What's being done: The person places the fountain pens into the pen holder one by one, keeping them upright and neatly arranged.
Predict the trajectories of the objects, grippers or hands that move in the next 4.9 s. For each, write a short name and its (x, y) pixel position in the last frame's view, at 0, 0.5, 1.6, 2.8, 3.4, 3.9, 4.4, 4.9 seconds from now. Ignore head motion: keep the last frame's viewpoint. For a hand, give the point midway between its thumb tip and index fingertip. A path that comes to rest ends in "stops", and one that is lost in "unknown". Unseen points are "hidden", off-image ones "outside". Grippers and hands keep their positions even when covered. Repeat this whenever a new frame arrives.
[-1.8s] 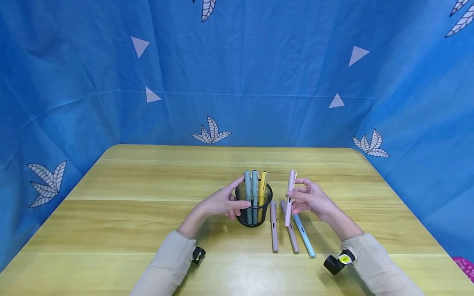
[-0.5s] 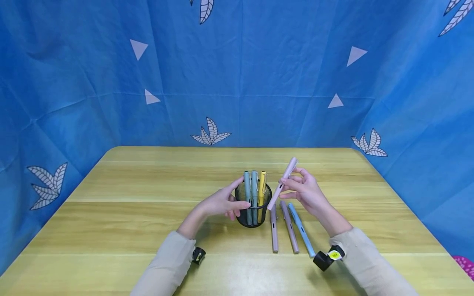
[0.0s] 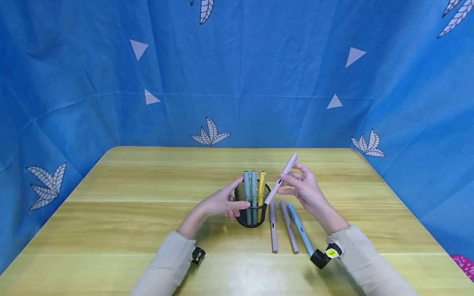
pale pink fountain pen: (281, 179) (281, 176) (274, 181) (271, 184) (270, 184) (266, 191) (265, 195) (262, 200)
right hand: (286, 170) (286, 167) (280, 172) (277, 171) (277, 167) (272, 171) (269, 175) (270, 178)

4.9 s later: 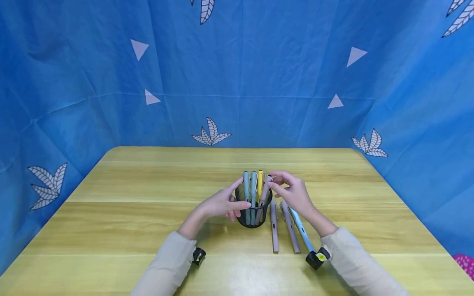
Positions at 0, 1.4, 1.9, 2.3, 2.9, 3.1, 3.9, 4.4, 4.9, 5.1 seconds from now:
right hand: (270, 178) (288, 189) (290, 197) (291, 200) (293, 208) (293, 210) (294, 214) (295, 214) (294, 211) (294, 208)

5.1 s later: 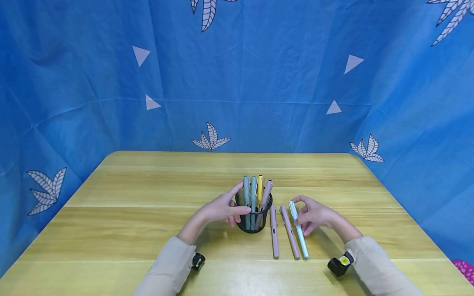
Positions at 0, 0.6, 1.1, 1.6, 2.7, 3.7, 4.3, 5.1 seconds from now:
light blue fountain pen: (299, 230) (295, 226) (293, 219) (291, 214) (288, 209) (285, 200) (283, 196) (282, 190)
right hand: (294, 212) (291, 205) (291, 199) (290, 196) (289, 188) (290, 179) (290, 176) (292, 171)

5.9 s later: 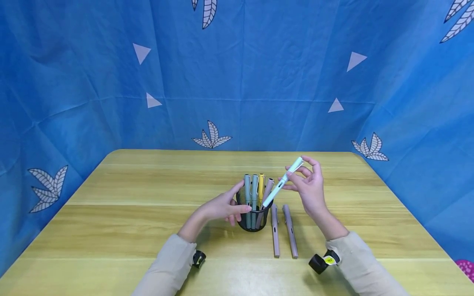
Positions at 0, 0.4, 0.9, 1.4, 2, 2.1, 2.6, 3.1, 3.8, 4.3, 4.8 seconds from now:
light blue fountain pen: (282, 183) (279, 184) (272, 190) (266, 199) (263, 204) stops
right hand: (295, 165) (290, 166) (282, 172) (276, 179) (272, 183) (272, 185) (272, 185) (279, 181) (283, 184) (287, 191) (288, 197)

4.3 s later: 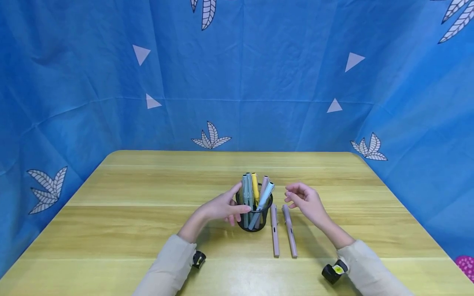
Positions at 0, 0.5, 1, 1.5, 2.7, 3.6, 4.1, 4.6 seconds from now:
pale pink fountain pen: (290, 231) (290, 231) (290, 231) (290, 231) (291, 230) (292, 232) (292, 223) (291, 217)
right hand: (287, 190) (288, 197) (289, 202) (287, 208) (286, 214) (286, 216) (288, 208) (289, 202)

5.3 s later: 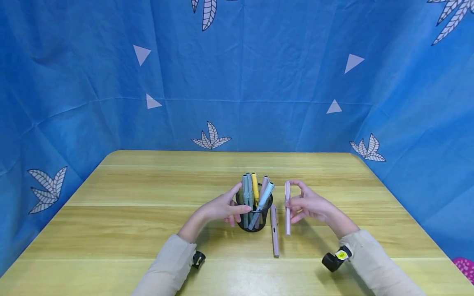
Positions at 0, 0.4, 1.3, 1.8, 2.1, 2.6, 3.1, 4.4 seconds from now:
pale pink fountain pen: (288, 208) (288, 201) (285, 196) (282, 192) (281, 187) (280, 182) (278, 179) (268, 180)
right hand: (288, 193) (290, 186) (287, 181) (287, 173) (287, 169) (289, 163) (288, 161) (278, 162)

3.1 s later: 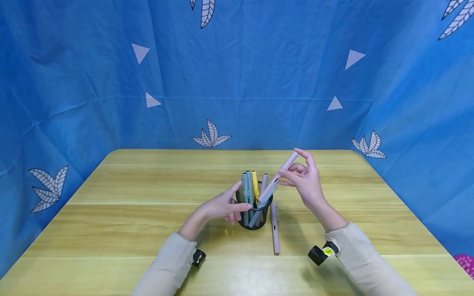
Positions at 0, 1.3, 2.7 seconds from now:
pale pink fountain pen: (278, 178) (267, 178) (260, 189)
right hand: (288, 159) (278, 161) (269, 168)

